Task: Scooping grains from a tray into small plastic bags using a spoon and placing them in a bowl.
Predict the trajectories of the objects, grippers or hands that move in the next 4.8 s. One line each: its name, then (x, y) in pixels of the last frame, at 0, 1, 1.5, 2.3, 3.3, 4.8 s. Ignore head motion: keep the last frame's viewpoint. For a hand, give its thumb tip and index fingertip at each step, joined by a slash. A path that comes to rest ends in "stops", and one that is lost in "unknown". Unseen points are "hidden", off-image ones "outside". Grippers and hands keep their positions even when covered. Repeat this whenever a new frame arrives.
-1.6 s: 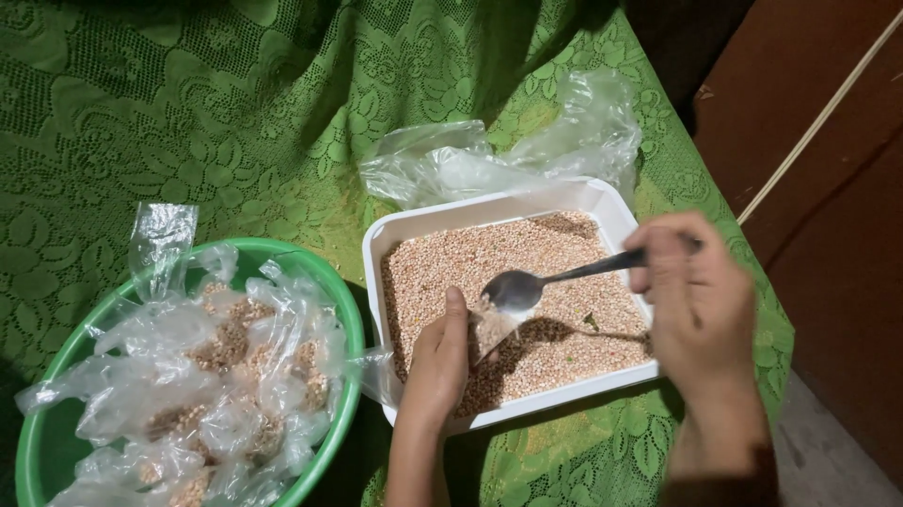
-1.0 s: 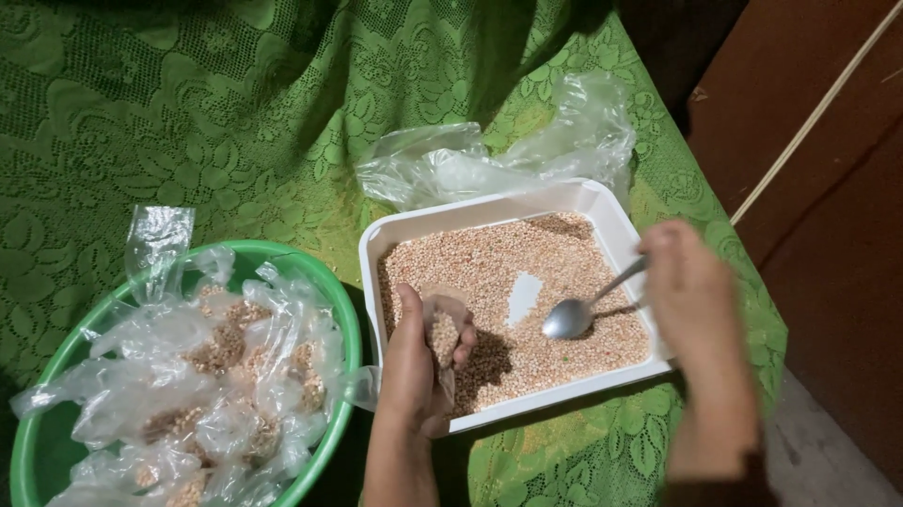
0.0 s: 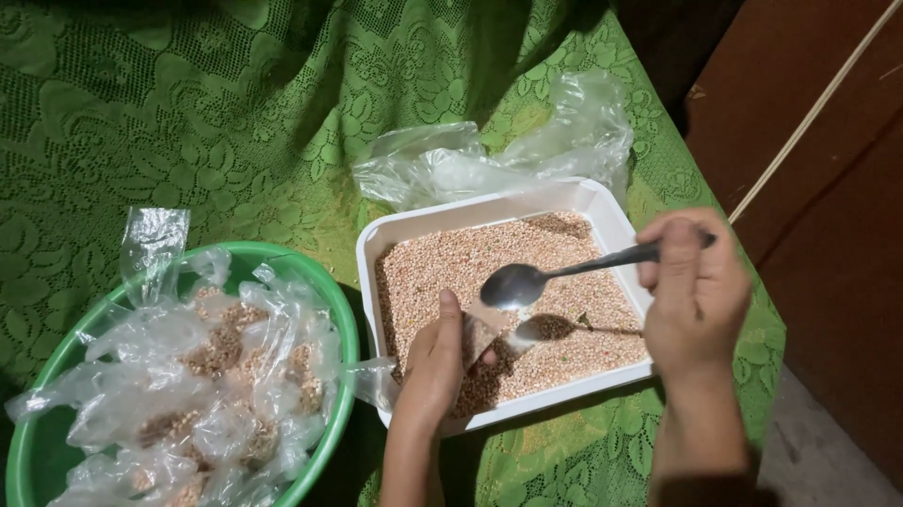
metal spoon: (593, 265) (523, 310) (523, 310) (523, 310) (523, 310) (564, 209)
small narrow clear bag of grains: (474, 341) (478, 337) (474, 334) (471, 334) (467, 333) (431, 338)
large crumpled clear plastic bag: (502, 156) (502, 156) (491, 146) (514, 135) (477, 149) (499, 150)
left hand: (448, 301)/(491, 353) (447, 297)/(481, 355) (445, 296)/(493, 341) (443, 294)/(493, 339) (433, 295)/(492, 328) (387, 289)/(450, 301)
right hand: (679, 225)/(644, 240) (556, 244)/(575, 206) (578, 106)/(573, 101) (609, 101)/(582, 93) (533, 147)/(507, 134) (608, 182)/(591, 188)

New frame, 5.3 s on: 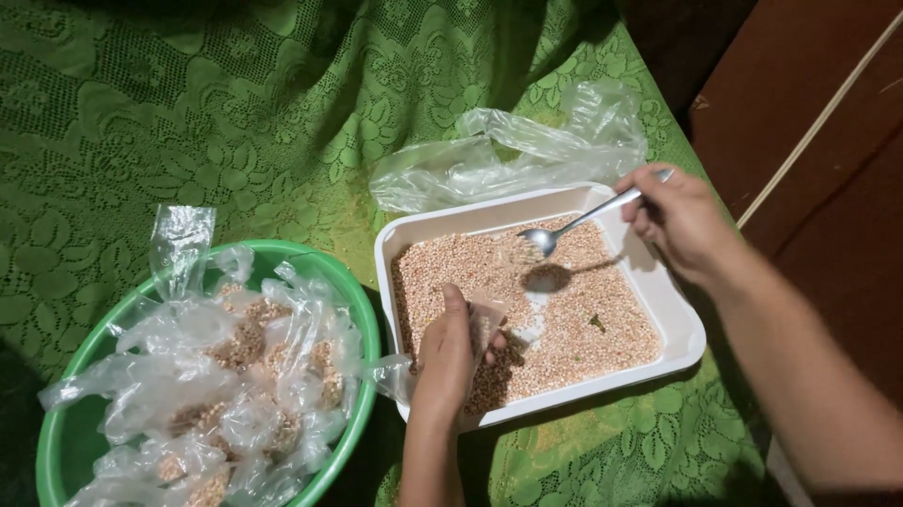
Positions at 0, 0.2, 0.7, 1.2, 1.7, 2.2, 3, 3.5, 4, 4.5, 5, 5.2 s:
metal spoon: (590, 214) (593, 222) (596, 215) (535, 291) (535, 291) (535, 291) (535, 291) (535, 291) (535, 291) (527, 335) (520, 336) (525, 319)
small narrow clear bag of grains: (480, 328) (485, 330) (488, 328) (473, 327) (508, 281) (529, 289) (599, 291) (615, 276) (472, 299) (470, 278) (476, 303) (478, 302)
left hand: (451, 293)/(501, 331) (456, 296)/(503, 346) (456, 296)/(499, 337) (441, 286)/(493, 318) (507, 302)/(526, 309) (554, 333)/(535, 313) (505, 346)/(522, 334) (533, 342)/(503, 349) (480, 322)/(515, 302) (470, 299)/(487, 288) (447, 288)/(474, 321) (447, 288)/(473, 311)
right hand: (640, 178)/(619, 188) (645, 170)/(622, 185) (657, 172)/(628, 190) (581, 256)/(604, 222) (527, 272)/(527, 266) (540, 269)/(544, 253) (679, 238)/(703, 235) (728, 218)/(747, 222) (546, 269)/(544, 239) (537, 307)/(531, 286) (559, 321)/(558, 325) (543, 284)/(531, 280)

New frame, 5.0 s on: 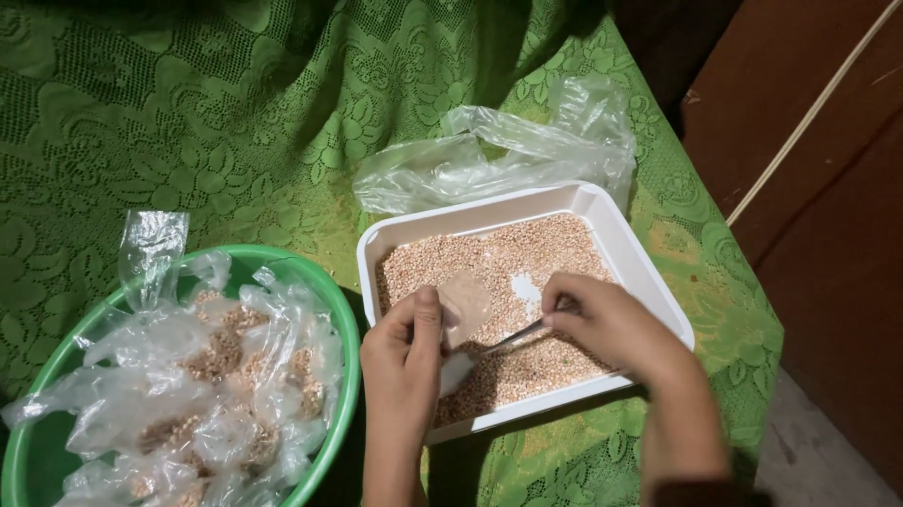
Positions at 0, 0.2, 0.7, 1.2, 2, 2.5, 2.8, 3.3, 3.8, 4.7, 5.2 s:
metal spoon: (506, 341) (509, 326) (534, 280) (631, 264) (606, 266) (562, 297) (589, 283) (601, 272) (527, 319) stops
small narrow clear bag of grains: (460, 308) (463, 307) (476, 305) (483, 311) (454, 316) (453, 318) (460, 316) (463, 318) (467, 312) (557, 245) (466, 325)
left hand: (429, 294)/(458, 327) (430, 293)/(458, 315) (457, 294)/(451, 350) (458, 296)/(451, 353) (414, 289)/(467, 295) (428, 293)/(459, 276) (426, 291)/(445, 348) (423, 294)/(471, 331) (461, 298)/(480, 286) (502, 337)/(508, 336) (387, 294)/(407, 297)
right hand: (547, 324)/(546, 328) (530, 287)/(518, 282) (572, 256)/(552, 263) (710, 222)/(681, 235) (716, 277)/(675, 255) (597, 255)/(582, 267) (645, 239)/(621, 249) (660, 233)/(637, 246) (568, 267)/(587, 223) (678, 106)/(689, 111) (551, 293)/(539, 295)

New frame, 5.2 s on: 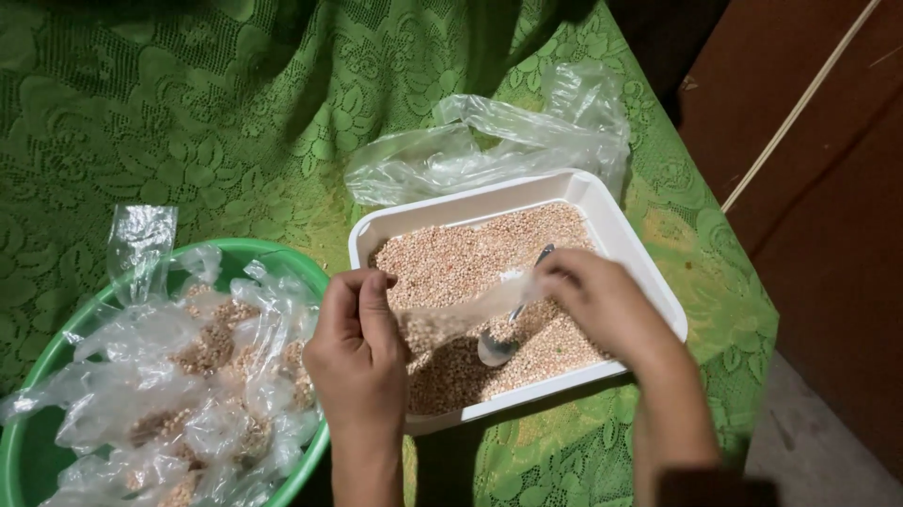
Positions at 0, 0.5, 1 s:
left hand: (377, 285)/(398, 288) (430, 179)/(434, 191) (518, 163)/(476, 182)
right hand: (545, 283)/(533, 284) (532, 266)/(520, 253) (547, 263)/(516, 232)

